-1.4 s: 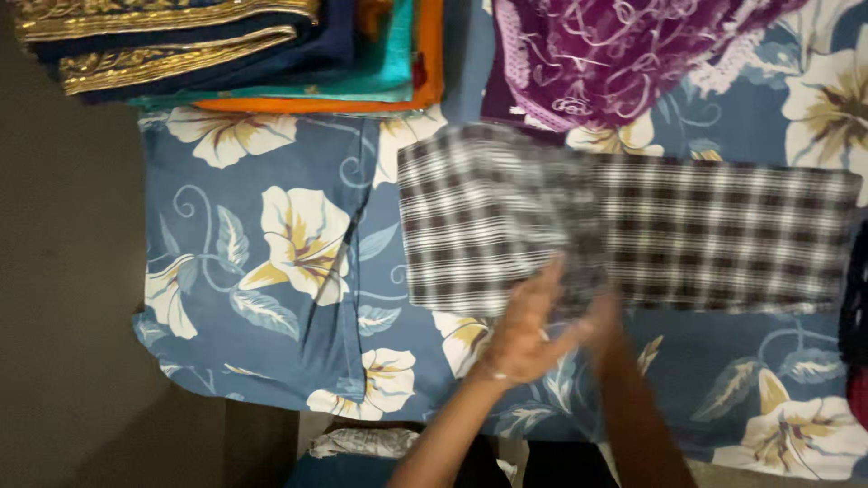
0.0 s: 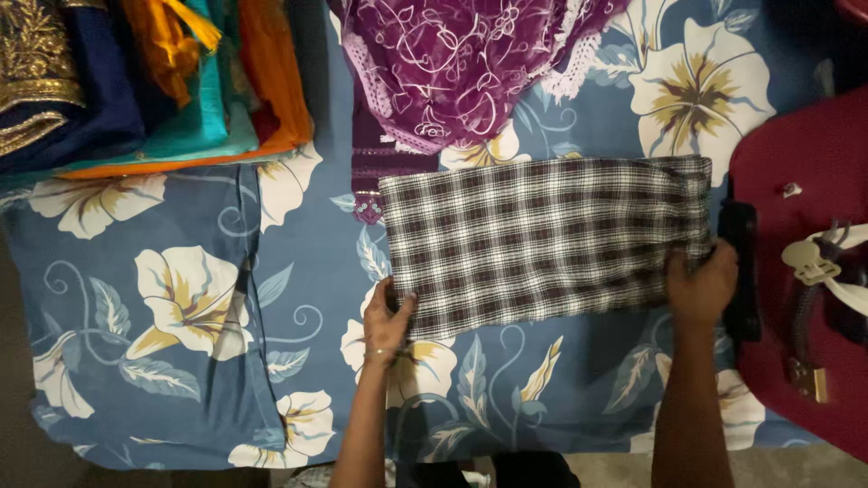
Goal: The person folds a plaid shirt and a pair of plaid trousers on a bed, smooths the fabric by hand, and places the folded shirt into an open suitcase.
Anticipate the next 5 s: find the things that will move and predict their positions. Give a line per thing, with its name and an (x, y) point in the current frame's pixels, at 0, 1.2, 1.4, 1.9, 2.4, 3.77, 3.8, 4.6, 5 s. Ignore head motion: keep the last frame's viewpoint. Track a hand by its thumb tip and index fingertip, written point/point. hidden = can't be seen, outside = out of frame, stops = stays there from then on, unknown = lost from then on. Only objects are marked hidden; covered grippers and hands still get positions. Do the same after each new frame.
black and white plaid trousers: (545, 244) (497, 291) (494, 292) (494, 291) (496, 292) (503, 294) (505, 292) (497, 302) (435, 306)
left hand: (411, 294)/(390, 274) (347, 254)/(347, 247) (341, 250)/(335, 249) (416, 268)/(395, 232) (441, 277)/(416, 234) (563, 382)/(573, 368) (560, 384)/(570, 370) (600, 403)/(618, 388) (453, 319)/(425, 284)
right hand: (680, 249)/(715, 240) (625, 246)/(644, 250) (641, 245)/(655, 254) (559, 238)/(587, 213) (482, 267)/(493, 222) (618, 335)/(634, 311) (630, 330)/(657, 314) (478, 349)/(488, 317) outside/(261, 448)

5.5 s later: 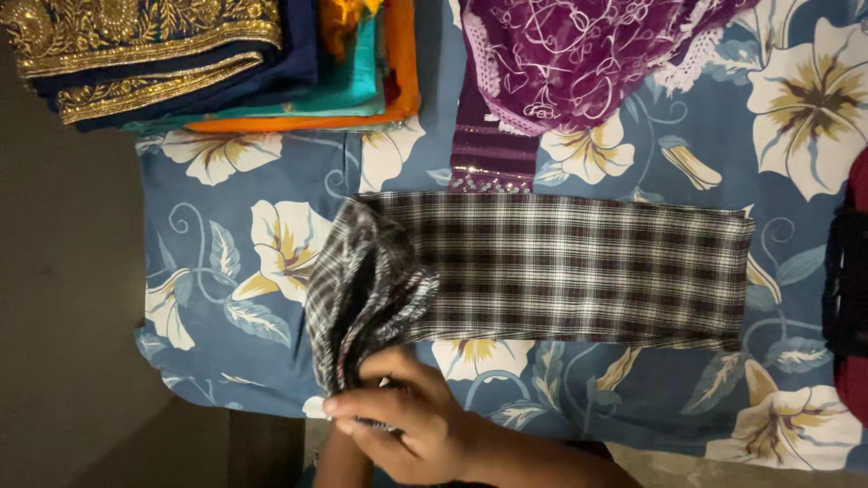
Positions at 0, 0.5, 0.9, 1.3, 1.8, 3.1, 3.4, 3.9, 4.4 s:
black and white plaid trousers: (509, 271) (542, 275) (545, 281) (534, 279) (544, 273) (541, 283) (534, 284) (562, 287) outside
left hand: (390, 296)/(374, 273) (436, 299)/(424, 279) (428, 294)/(419, 276) (424, 360)/(417, 348) (459, 316)/(439, 282) (644, 304)/(622, 249) (610, 296)/(619, 233) (611, 306)/(635, 269) outside
right hand: (342, 422)/(334, 404) (618, 316)/(644, 299) (610, 290)/(620, 281) (602, 286)/(615, 274) (597, 277)/(624, 247) (685, 295)/(715, 278) (684, 300)/(701, 287) (659, 312)/(659, 283) outside

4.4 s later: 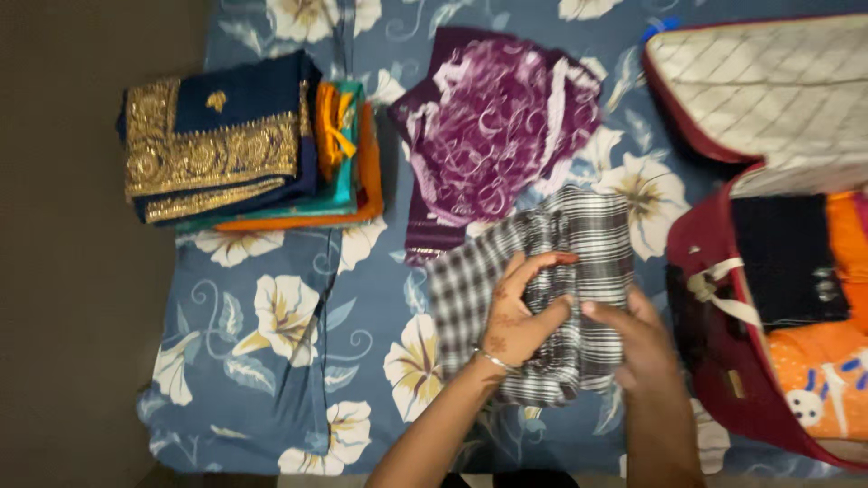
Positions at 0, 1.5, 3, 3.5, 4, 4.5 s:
black and white plaid trousers: (536, 296) (441, 283) (477, 278) (471, 292) (472, 282) (472, 281)
left hand: (569, 299)/(569, 264) (370, 303)/(371, 294) (419, 286)/(405, 276) (420, 305)/(396, 284) (431, 304)/(421, 283) (430, 302)/(420, 283)
right hand: (587, 307)/(586, 278) (376, 361)/(369, 338) (555, 267)/(558, 251) (554, 286)/(553, 271) (597, 289)/(594, 294) (555, 192)/(553, 197)

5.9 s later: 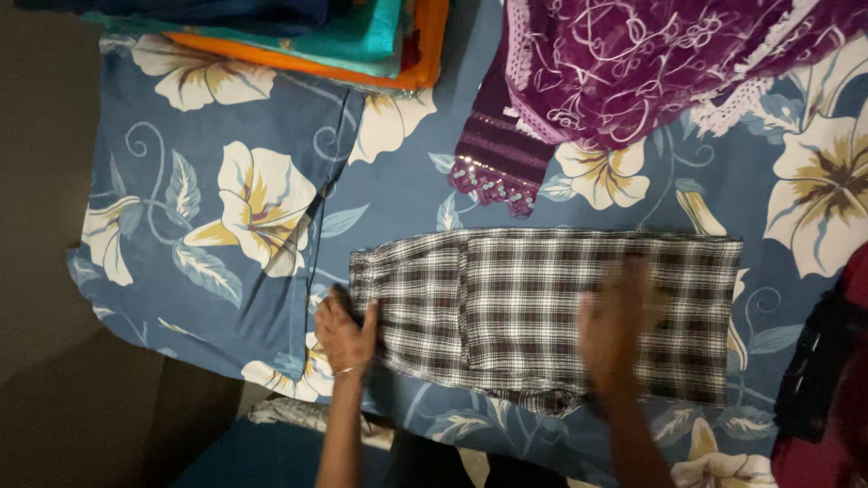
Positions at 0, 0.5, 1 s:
black and white plaid trousers: (545, 314) (575, 313) (593, 315)
left hand: (371, 297)/(318, 281) (436, 363)/(407, 299) (537, 332)/(516, 285)
right hand: (582, 297)/(612, 266) (474, 336)/(479, 296) (562, 323)/(568, 293)

